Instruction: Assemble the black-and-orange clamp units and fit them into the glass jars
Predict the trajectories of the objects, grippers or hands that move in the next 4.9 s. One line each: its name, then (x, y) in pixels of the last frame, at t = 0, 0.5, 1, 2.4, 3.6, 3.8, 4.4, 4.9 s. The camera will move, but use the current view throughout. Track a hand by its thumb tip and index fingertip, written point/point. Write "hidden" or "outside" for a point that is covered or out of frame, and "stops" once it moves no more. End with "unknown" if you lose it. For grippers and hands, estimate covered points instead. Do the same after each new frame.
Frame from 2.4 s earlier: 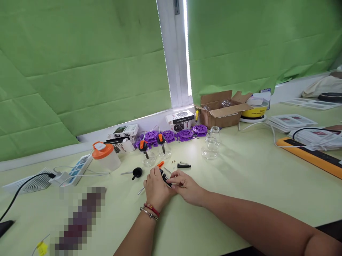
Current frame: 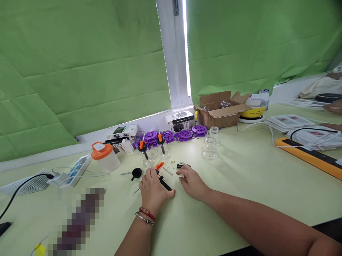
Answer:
black pump cap with metal spout: hidden hidden hidden (157, 184) (150, 185) stops
black plastic tube: (166, 186) (166, 188) (167, 189) (188, 172) stops
left hand: (172, 190)/(158, 168) (173, 196)/(157, 169) (173, 196)/(158, 170) (162, 182)/(156, 179) (174, 174)/(177, 177) (176, 170)/(179, 173) (177, 173)/(182, 171) (179, 173)/(184, 172)
right hand: (182, 178)/(175, 175) (171, 172)/(172, 174) (167, 171)/(168, 174) (189, 171)/(190, 175) (185, 174)/(185, 171) (185, 171)/(183, 171) (187, 161)/(186, 164) (187, 159)/(184, 161)

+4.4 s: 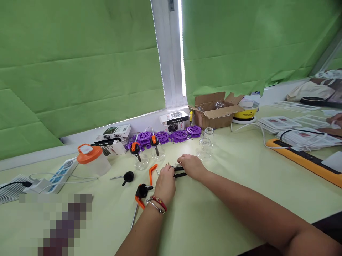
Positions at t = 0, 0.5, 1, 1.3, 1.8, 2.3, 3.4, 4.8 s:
small metal spring: hidden hidden (179, 161) (179, 160) (180, 161) (189, 160) (181, 162) (192, 160)
right hand: (182, 163)/(180, 166) (181, 161)/(179, 163) (180, 163)/(178, 160) (178, 160)/(175, 160) (177, 162)/(174, 157) (191, 163)/(187, 158) (184, 162)/(180, 163) (196, 163)/(194, 164)

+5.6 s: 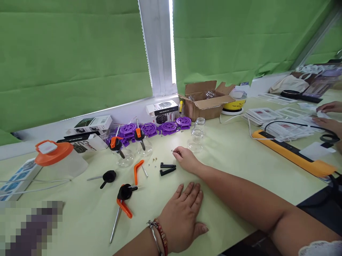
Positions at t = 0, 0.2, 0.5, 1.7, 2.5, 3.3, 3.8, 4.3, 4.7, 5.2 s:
small metal spring: (173, 151) (173, 150) (172, 157) hidden (168, 159) stops
left hand: (210, 231)/(207, 193) (205, 221)/(204, 190) (185, 207)/(199, 191) (166, 167)/(175, 147) (163, 167)/(164, 154) (164, 170)/(168, 167) stops
right hand: (174, 153)/(174, 155) (174, 153)/(174, 154) (172, 160)/(171, 160) (172, 161)/(168, 158) (172, 161)/(169, 160) (171, 160)/(169, 160) (167, 154)/(165, 154) (168, 156)/(164, 156) stops

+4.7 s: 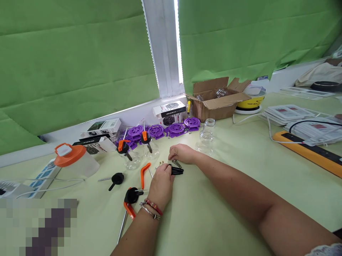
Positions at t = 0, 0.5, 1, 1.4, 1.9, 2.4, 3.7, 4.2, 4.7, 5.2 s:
black pump cap with metal spout: (132, 195) (132, 195) (132, 195) (132, 195) (132, 195) (132, 195) (137, 200) (148, 207) (153, 216) (143, 235)
orange lever handle: (129, 208) (129, 208) (129, 208) (129, 208) (129, 208) (129, 208) (138, 225) (147, 200) (155, 210) (137, 232)
black plastic tube: (177, 173) (178, 172) (178, 172) (178, 172) (178, 173) (179, 172) (166, 188) stops
left hand: (172, 175)/(175, 173) (171, 175)/(175, 173) (172, 175)/(175, 172) (172, 175)/(175, 173) (172, 174)/(176, 173) (174, 174)/(177, 172) (137, 208)/(136, 205) (149, 214)/(151, 207) (148, 223)/(161, 210) (135, 236)/(151, 228)
right hand: (173, 159)/(169, 161) (173, 157)/(171, 160) (175, 155)/(170, 156) (174, 158)/(171, 162) (176, 166)/(172, 169) (178, 161)/(174, 161) (152, 198)/(152, 196) (155, 206)/(158, 203) (152, 204)/(159, 202) (152, 171)/(156, 176)

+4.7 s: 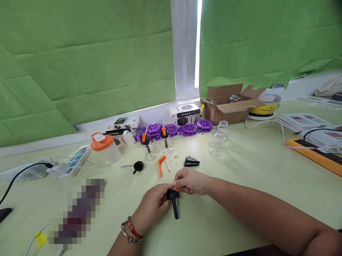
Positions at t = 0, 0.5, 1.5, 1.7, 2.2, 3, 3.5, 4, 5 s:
black pump cap with metal spout: (173, 194) (167, 205) (172, 166) (185, 152) (190, 153) (120, 183) (130, 174) stops
orange lever handle: (175, 189) (163, 201) (156, 187) (151, 176) (161, 164) (158, 162) stops
short metal rod: hidden (173, 167) (176, 162) stops
black-and-orange pump unit: (164, 133) (164, 133) (164, 133) (164, 133) (164, 133) (164, 133) (164, 134) (156, 167) (146, 175)
clear glass jar: (167, 146) (167, 146) (167, 146) (167, 146) (167, 146) (167, 146) (165, 148) (163, 159) (157, 200)
left hand: (168, 200)/(179, 191) (159, 206)/(173, 201) (160, 182)/(159, 171) (156, 172)/(152, 170) (159, 161)/(158, 164) (129, 175)/(122, 175) (130, 166)/(126, 165) (165, 167)/(151, 151) (152, 169)/(148, 164)
right hand: (172, 185)/(177, 185) (170, 160)/(174, 164) (177, 163)/(180, 170) (190, 152)/(192, 160) (196, 152)/(199, 161) (177, 174)/(173, 168) (162, 145)/(166, 135) (159, 180)/(163, 167) (169, 178)/(168, 170)

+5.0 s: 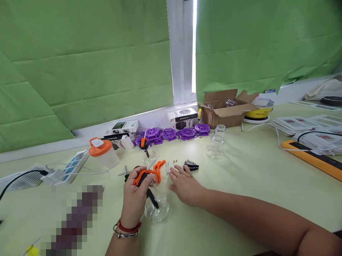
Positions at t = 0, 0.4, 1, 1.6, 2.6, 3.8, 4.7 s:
black-and-orange pump unit: (145, 181) (156, 184) (155, 182) (149, 179) (159, 185) (153, 182) (161, 184)
clear glass jar: (157, 207) (166, 223) (166, 216) (160, 208) (180, 187) (203, 166) (209, 140)
small brass nozzle tip: hidden (177, 165) (175, 163) (178, 155) (181, 160) stops
left hand: (151, 174)/(147, 169) (161, 179)/(161, 174) (159, 176)/(159, 173) (152, 172)/(153, 171) (160, 173)/(159, 183) (149, 169)/(153, 180) (159, 172)/(160, 183)
right hand: (169, 184)/(168, 174) (174, 159)/(178, 167) (174, 160)/(177, 165) (179, 158)/(178, 158) (182, 193)/(178, 179) (205, 180)/(205, 169) (206, 150)/(213, 138)

